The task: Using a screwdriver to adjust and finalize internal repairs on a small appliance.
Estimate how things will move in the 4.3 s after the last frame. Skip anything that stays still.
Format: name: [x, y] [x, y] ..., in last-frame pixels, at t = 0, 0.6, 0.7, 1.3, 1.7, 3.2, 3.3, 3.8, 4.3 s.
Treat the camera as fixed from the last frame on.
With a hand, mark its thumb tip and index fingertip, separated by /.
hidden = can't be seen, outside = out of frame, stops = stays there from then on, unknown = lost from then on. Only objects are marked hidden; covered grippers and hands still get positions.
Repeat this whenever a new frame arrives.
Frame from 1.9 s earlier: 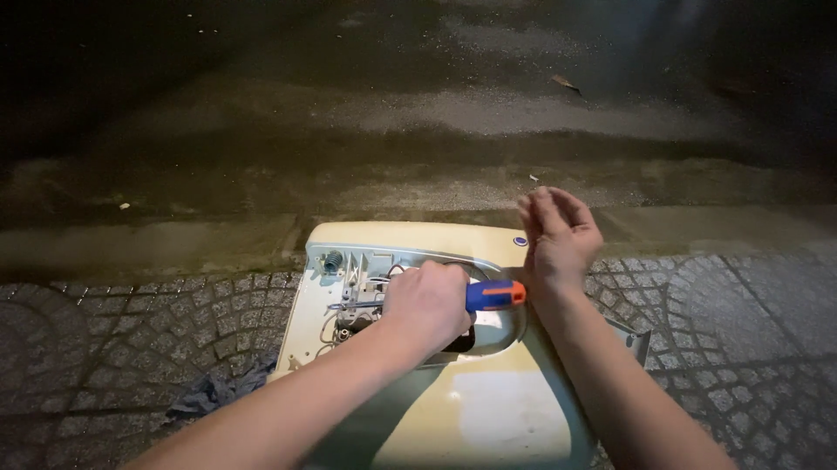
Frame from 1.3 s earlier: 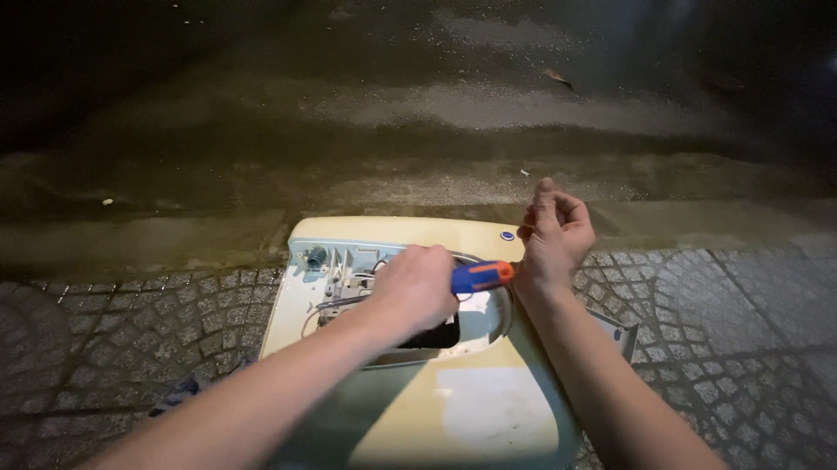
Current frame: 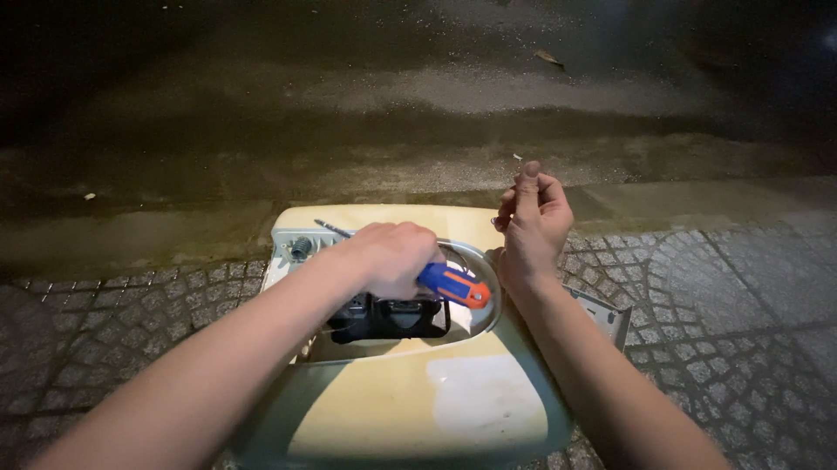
blue and orange screwdriver: [439, 279] [423, 244] [411, 213] [434, 215] [418, 199] [423, 211] [422, 212] [421, 216] [412, 221]
left hand: [421, 293]/[421, 279] [407, 265]/[420, 248] [424, 235]/[421, 225] [436, 240]/[439, 238] [426, 218]/[421, 227] [411, 229]/[420, 222] [412, 233]/[422, 220] [411, 235]/[422, 220] [403, 243]/[411, 232]
right hand: [532, 162]/[518, 182] [474, 181]/[485, 181] [453, 200]/[462, 191] [438, 235]/[448, 211] [450, 225]/[455, 210] [441, 226]/[443, 206] [442, 227]/[442, 209] [440, 232]/[442, 212] [428, 236]/[427, 215]

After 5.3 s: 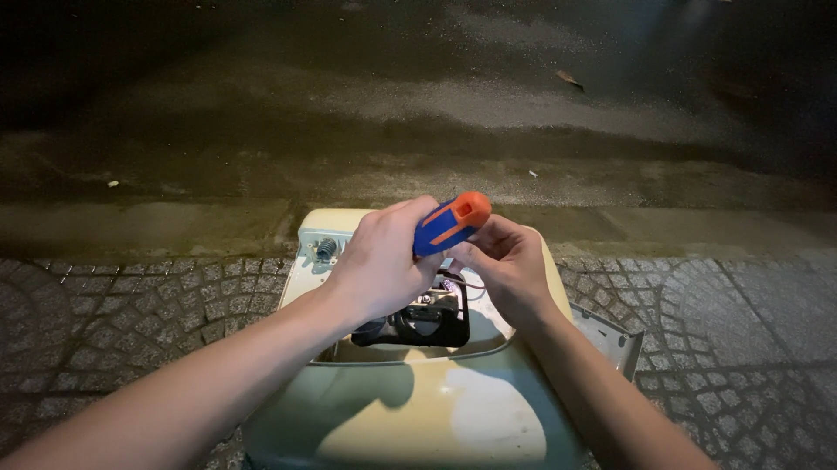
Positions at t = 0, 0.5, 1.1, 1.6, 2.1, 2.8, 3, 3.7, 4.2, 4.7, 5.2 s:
blue and orange screwdriver: [441, 228] [442, 233] [438, 235] [436, 235] [435, 237] [430, 245] [430, 249] [427, 262] [428, 279] [426, 268] [417, 234]
left hand: [432, 254]/[436, 237] [434, 259]/[436, 239] [431, 264]/[431, 245] [427, 268]/[432, 248] [424, 269]/[432, 247] [423, 276]/[428, 250] [419, 278]/[427, 254] [405, 291]/[421, 266] [392, 305]/[428, 272] [392, 295]/[421, 278] [429, 260]/[419, 251]
right hand: [447, 244]/[452, 233] [442, 247]/[446, 233] [443, 251]/[446, 234] [442, 250]/[443, 236] [442, 255]/[439, 236] [434, 263]/[433, 250] [430, 268]/[429, 254] [439, 281]/[429, 268] [441, 296]/[439, 290] [435, 287]/[431, 280] [436, 263]/[432, 255]

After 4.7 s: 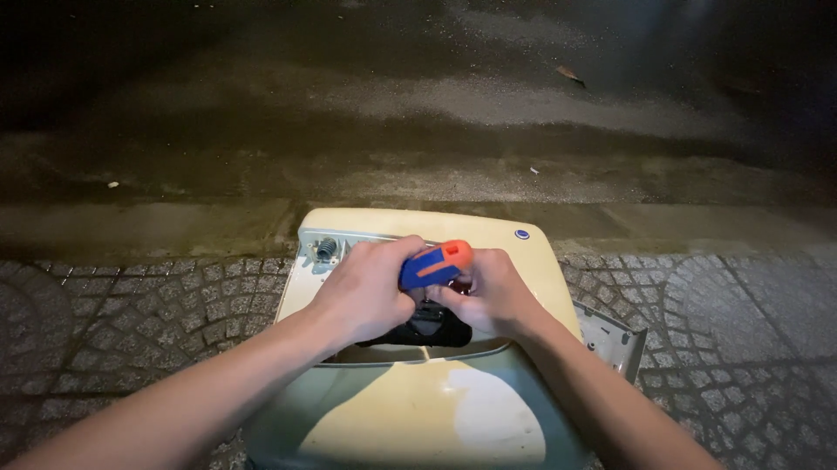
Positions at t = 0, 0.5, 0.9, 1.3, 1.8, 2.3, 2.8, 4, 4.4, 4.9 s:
blue and orange screwdriver: [426, 268] [417, 233] [415, 226] [416, 228] [416, 244] [417, 245] [419, 244] [421, 252] [422, 256] [423, 270]
left hand: [393, 295]/[422, 278] [430, 260]/[419, 251] [435, 256]/[422, 248] [435, 259]/[422, 250] [431, 271]/[421, 263] [423, 281]/[422, 268] [435, 277]/[423, 267] [422, 289]/[422, 275] [417, 293]/[421, 278] [411, 304]/[422, 285]
right hand: [436, 286]/[431, 279] [437, 262]/[432, 254] [441, 259]/[437, 252] [444, 257]/[440, 250] [441, 266]/[437, 258] [440, 266]/[438, 263] [438, 266]/[438, 263] [427, 277]/[429, 275] [424, 282]/[433, 279] [425, 293]/[426, 288]

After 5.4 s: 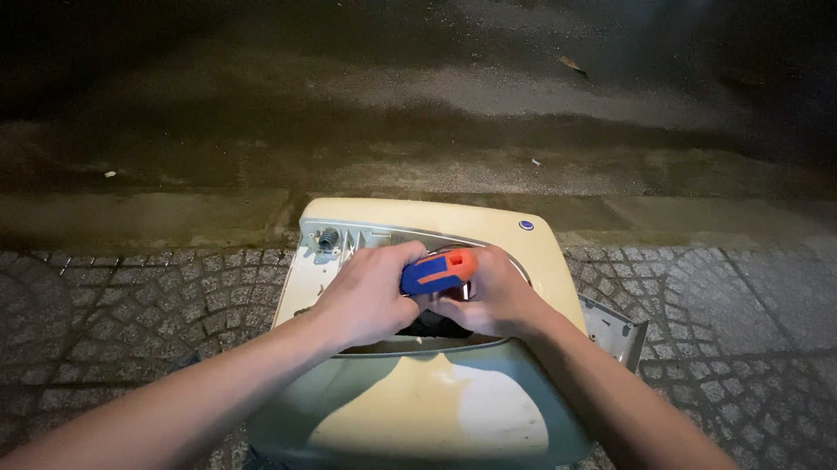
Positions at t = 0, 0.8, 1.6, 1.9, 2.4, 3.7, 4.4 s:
blue and orange screwdriver: [428, 274] [427, 274] [431, 293] [430, 292] [427, 272] [421, 232] [425, 234]
left hand: [411, 306]/[424, 283] [408, 308]/[422, 282] [403, 315]/[423, 291] [401, 317]/[424, 288] [405, 303]/[427, 278] [433, 259]/[427, 248] [431, 265]/[433, 247]
right hand: [436, 298]/[442, 295] [435, 297]/[440, 292] [441, 309]/[441, 296] [440, 312]/[440, 295] [438, 292]/[440, 285] [429, 261]/[428, 268] [432, 250]/[428, 262]

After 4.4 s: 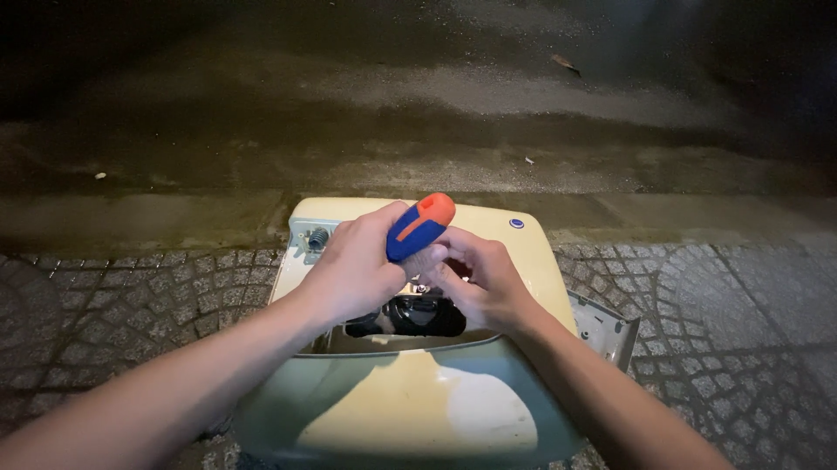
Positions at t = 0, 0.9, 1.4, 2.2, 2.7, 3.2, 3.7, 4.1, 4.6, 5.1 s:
blue and orange screwdriver: [413, 232] [421, 237] [418, 240] [417, 243] [419, 250] [422, 255] [424, 261] [426, 280] [430, 327] [425, 295]
left hand: [419, 264]/[421, 246] [450, 261]/[422, 252] [440, 272]/[419, 258] [410, 282]/[410, 257] [411, 288]/[416, 264] [432, 287]/[419, 269] [421, 297]/[423, 269] [405, 313]/[430, 280] [394, 344]/[423, 314] [388, 322]/[425, 295]
right hand: [421, 249]/[418, 261] [444, 244]/[434, 262] [452, 240]/[438, 273] [448, 239]/[441, 275] [450, 240]/[444, 276] [449, 245]/[448, 280] [455, 248]/[446, 282] [463, 230]/[444, 285] [451, 244]/[435, 299] [483, 231]/[433, 280]

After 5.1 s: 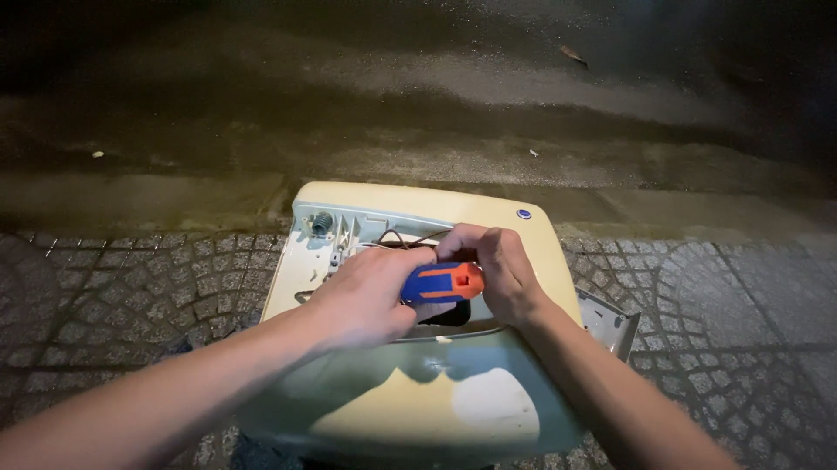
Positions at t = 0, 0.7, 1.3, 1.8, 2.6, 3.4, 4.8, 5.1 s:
blue and orange screwdriver: [432, 283] [428, 244] [430, 240] [433, 243] [430, 239] [432, 243] [418, 232] [418, 232]
left hand: [393, 309]/[431, 284] [441, 276]/[436, 260] [451, 273]/[429, 245] [442, 277]/[436, 247] [448, 267]/[449, 233] [444, 262]/[452, 247] [426, 243]/[434, 239] [425, 242]/[434, 241]
right hand: [494, 220]/[439, 268] [469, 236]/[451, 211] [473, 232]/[453, 206] [483, 236]/[465, 210] [478, 233]/[472, 202] [499, 226]/[472, 215] [474, 228]/[445, 243] [451, 243]/[436, 245]

